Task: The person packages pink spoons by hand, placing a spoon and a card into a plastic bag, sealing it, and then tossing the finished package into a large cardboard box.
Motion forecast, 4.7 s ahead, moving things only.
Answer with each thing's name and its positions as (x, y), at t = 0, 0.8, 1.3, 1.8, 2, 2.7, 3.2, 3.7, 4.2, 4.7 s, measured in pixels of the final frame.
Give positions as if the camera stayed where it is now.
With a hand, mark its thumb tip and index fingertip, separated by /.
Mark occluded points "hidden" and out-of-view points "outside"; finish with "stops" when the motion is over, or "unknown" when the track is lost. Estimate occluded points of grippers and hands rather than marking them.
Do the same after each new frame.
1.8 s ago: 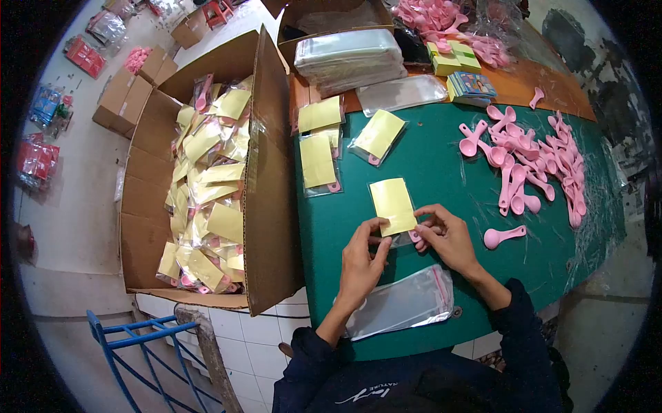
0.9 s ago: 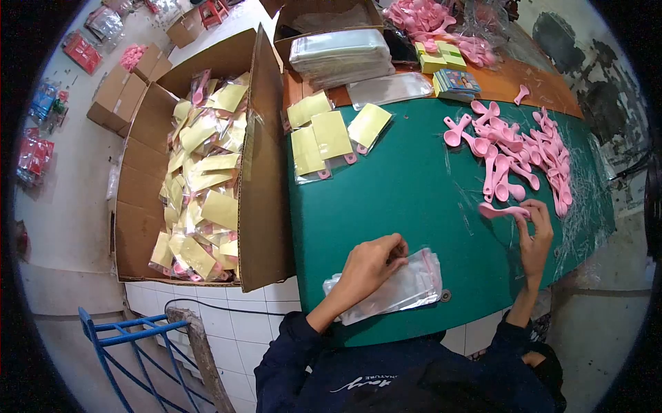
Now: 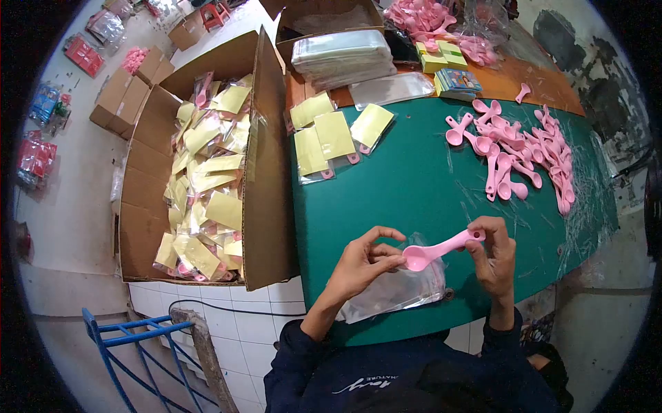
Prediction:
pink plastic spoon: (441, 249) (381, 256) (371, 252) (379, 243) (383, 239) (393, 228) (398, 222) (397, 215) (396, 209) (395, 204)
clear plastic bag: (398, 272) (381, 253) (372, 240) (401, 250) (408, 250) (400, 214) (403, 209) (390, 183) (392, 184) (383, 193)
picture card with yellow back: hidden (457, 78) (424, 105) (419, 240) (409, 244) (395, 209) (389, 206) (390, 168) (391, 170) (383, 180)
left hand: (403, 260)/(401, 239) (375, 240)/(397, 242) (350, 217)/(372, 214) (399, 231)/(404, 210) (410, 236)/(409, 194) (369, 215)/(354, 183) (372, 225)/(358, 185) (375, 220)/(361, 196) (375, 223)/(369, 198) (372, 219)/(366, 194)
right hand: (463, 242)/(471, 228) (463, 62)/(465, 65) (438, 92)/(441, 84) (439, 224)/(442, 208) (422, 243)/(429, 227) (422, 207)/(420, 204) (418, 205)/(424, 201) (402, 224)/(392, 203) (385, 236)/(389, 226) (422, 260)/(425, 246)

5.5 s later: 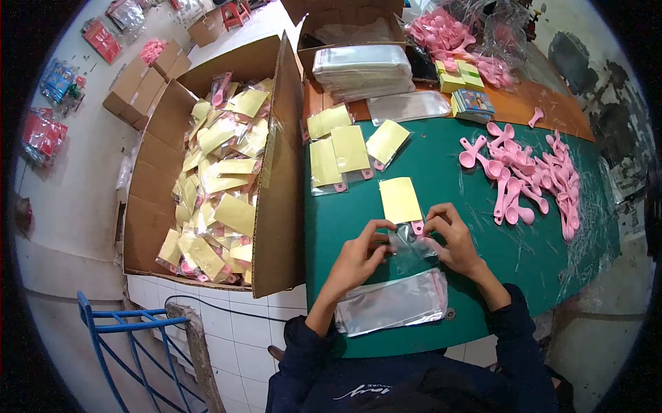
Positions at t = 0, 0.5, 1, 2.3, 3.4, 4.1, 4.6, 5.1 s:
pink plastic spoon: (417, 224) (415, 228) (415, 230) (368, 157) stops
clear plastic bag: (403, 213) (399, 208) (398, 209) (360, 136) stops
picture card with yellow back: (400, 200) (397, 204) (397, 205) (360, 132) stops
pink plastic spoon: hidden hidden (473, 150) (471, 148) (447, 248) (434, 232) (404, 242) (389, 248)
clear plastic bag: hidden hidden (397, 301) (400, 301) (393, 291) (414, 234) (412, 237) (400, 229)
picture card with yellow back: hidden hidden hidden hidden hidden hidden (472, 101) (445, 134)
left hand: (389, 246)/(391, 235) (396, 242)/(388, 242) (393, 237)/(382, 231) (416, 285)/(410, 272) (402, 279)/(397, 265) (411, 233)/(422, 233) (391, 234)/(411, 231) (385, 216)/(402, 216)
right hand: (427, 240)/(428, 231) (421, 232)/(424, 232) (422, 225)/(427, 222) (485, 154)/(485, 147) (471, 227)/(471, 211) (456, 210)/(466, 196) (481, 91)/(485, 89) (466, 124)/(467, 117)

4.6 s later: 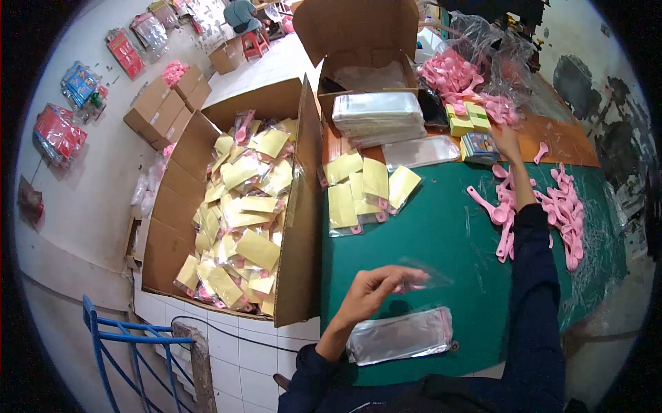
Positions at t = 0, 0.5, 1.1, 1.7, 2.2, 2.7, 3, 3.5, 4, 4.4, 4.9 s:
pink plastic spoon: (412, 283) (398, 288) (401, 302) (410, 309) (417, 272) (418, 263) (417, 265) stops
clear plastic bag: (419, 278) (408, 271) (410, 292) (421, 296) (421, 262) (408, 253) (406, 253) (406, 255) (405, 259) (406, 253) (405, 250)
picture card with yellow back: (480, 144) (451, 183) (447, 266) (428, 286) (413, 259) (403, 240) stops
left hand: (401, 276)/(418, 273) (396, 259)/(411, 259) (410, 266)/(422, 272) (420, 288)/(415, 251) (397, 270)/(395, 244) (390, 269)/(369, 249) (395, 287)/(380, 257) (398, 287)/(388, 261) (394, 283)/(392, 267) (398, 284)/(405, 282) (402, 283)/(397, 277)
right hand: (488, 133)/(492, 131) (471, 173)/(473, 167) (468, 247)/(471, 238) (436, 286)/(443, 274) (438, 255)/(443, 250) (423, 271)/(420, 254) (419, 295)/(414, 281) (410, 300)/(411, 293) (491, 244)/(493, 241) (425, 290)/(425, 261) (423, 278)/(427, 270)

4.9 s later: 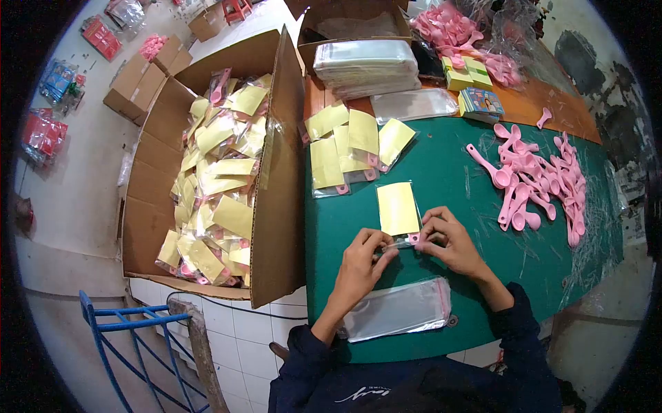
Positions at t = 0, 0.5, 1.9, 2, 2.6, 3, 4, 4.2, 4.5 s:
pink plastic spoon: (413, 236) (414, 236) (372, 191) stops
clear plastic bag: (399, 214) (397, 212) (353, 171) stops
picture card with yellow back: (398, 209) (396, 207) (351, 167) stops
pink plastic spoon: (487, 166) (487, 166) (495, 191) (475, 219) (435, 225) (427, 225) (444, 219) (444, 223) (462, 212)
clear plastic bag: hidden (397, 308) (400, 305) (402, 300) (387, 270) (390, 274) (392, 268) (390, 269) (395, 262)
left hand: (395, 251)/(389, 244) (393, 243)/(383, 240) (411, 288)/(407, 277) (409, 281)/(401, 276) (394, 266)/(387, 249) (397, 268)/(394, 246) (403, 249)/(401, 225) (403, 246)/(401, 221) (406, 241)/(401, 216)
right hand: (419, 246)/(424, 237) (420, 229)/(423, 229) (500, 177)/(491, 170) (479, 207)/(474, 193) (446, 204)/(446, 196) (443, 203)/(442, 191) (463, 202)/(465, 184) (462, 206)/(463, 187) (487, 199)/(489, 179)

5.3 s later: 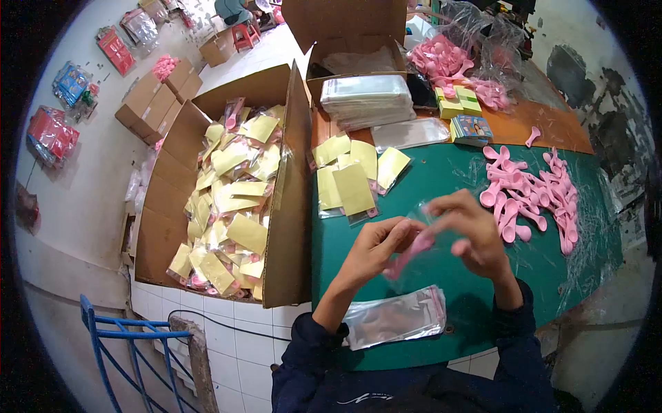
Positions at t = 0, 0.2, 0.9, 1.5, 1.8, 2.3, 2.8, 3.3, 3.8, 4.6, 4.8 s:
pink plastic spoon: (409, 255) (409, 249) (388, 264) (401, 288) (404, 264) (406, 256) (404, 256) (403, 256) (402, 255) (417, 254) (415, 255)
clear plastic bag: (412, 248) (416, 247) (401, 254) (414, 273) (410, 252) (412, 246) (395, 228) (395, 235) (395, 241) (402, 237) (401, 237)
picture card with yellow back: hidden (466, 126) (431, 212) (423, 263) (408, 247) (403, 241) (393, 214) (394, 223) (393, 227) (401, 232) (399, 233)
left hand: (410, 224)/(424, 233) (394, 238)/(415, 240) (383, 229)/(400, 232) (412, 262)/(405, 226) (378, 265)/(374, 231) (376, 255)/(372, 228) (384, 263)/(372, 235) (382, 262)/(377, 235) (380, 262)/(393, 255) (395, 271)/(392, 265) (395, 267)/(388, 263)
right hand: (442, 254)/(439, 229) (467, 114)/(459, 122) (453, 202)/(458, 186) (425, 275)/(424, 261) (435, 246)/(443, 240) (427, 240)/(429, 233) (401, 271)/(398, 254) (388, 283)/(390, 274) (537, 168)/(540, 164) (424, 264)/(426, 259) (421, 255)/(423, 255)

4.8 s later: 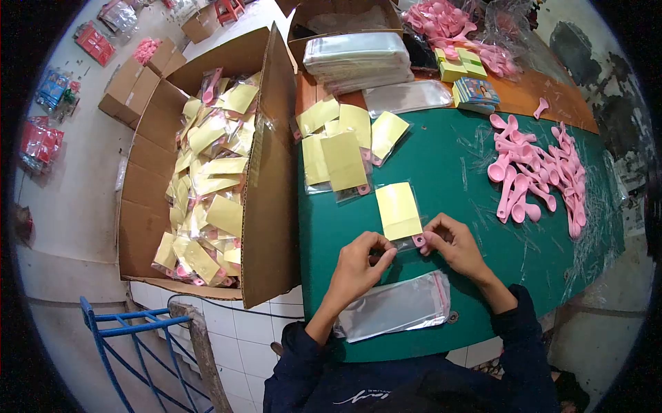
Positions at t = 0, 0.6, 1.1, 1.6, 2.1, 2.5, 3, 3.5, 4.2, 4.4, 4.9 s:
pink plastic spoon: (418, 240) (417, 240) (398, 222) (379, 204) (379, 204) (379, 204) (379, 204) (379, 204) (379, 204) (379, 204) hidden
clear plastic bag: (400, 216) (399, 218) (347, 164) (358, 184) stops
picture card with yellow back: (398, 211) (398, 212) (346, 159) (356, 179) stops
pink plastic spoon: hidden hidden hidden (450, 219) (451, 219) (450, 224) (447, 248) (440, 237) (433, 242) (421, 256) (384, 258)
clear plastic bag: hidden (394, 306) (394, 306) (402, 305) (402, 304) (396, 304) (386, 281) (384, 277) (392, 271) (398, 268) (390, 246)
left hand: (394, 251)/(387, 247) (392, 243)/(386, 229) (359, 212)/(348, 188) (418, 289)/(414, 268) (414, 285)/(413, 273) (411, 278)/(406, 272) (401, 265)/(396, 244) (396, 264)/(388, 235) (401, 252)/(399, 228) (401, 250)/(409, 229) (371, 237)/(395, 236)
right hand: (424, 237)/(426, 237) (425, 235)/(423, 224) (505, 181)/(499, 169) (468, 215)/(464, 189) (472, 224)/(471, 208) (471, 229)/(468, 220) (456, 234)/(458, 212) (462, 215)/(463, 201) (448, 229)/(468, 209) (437, 238)/(454, 218) (479, 68)/(470, 69)

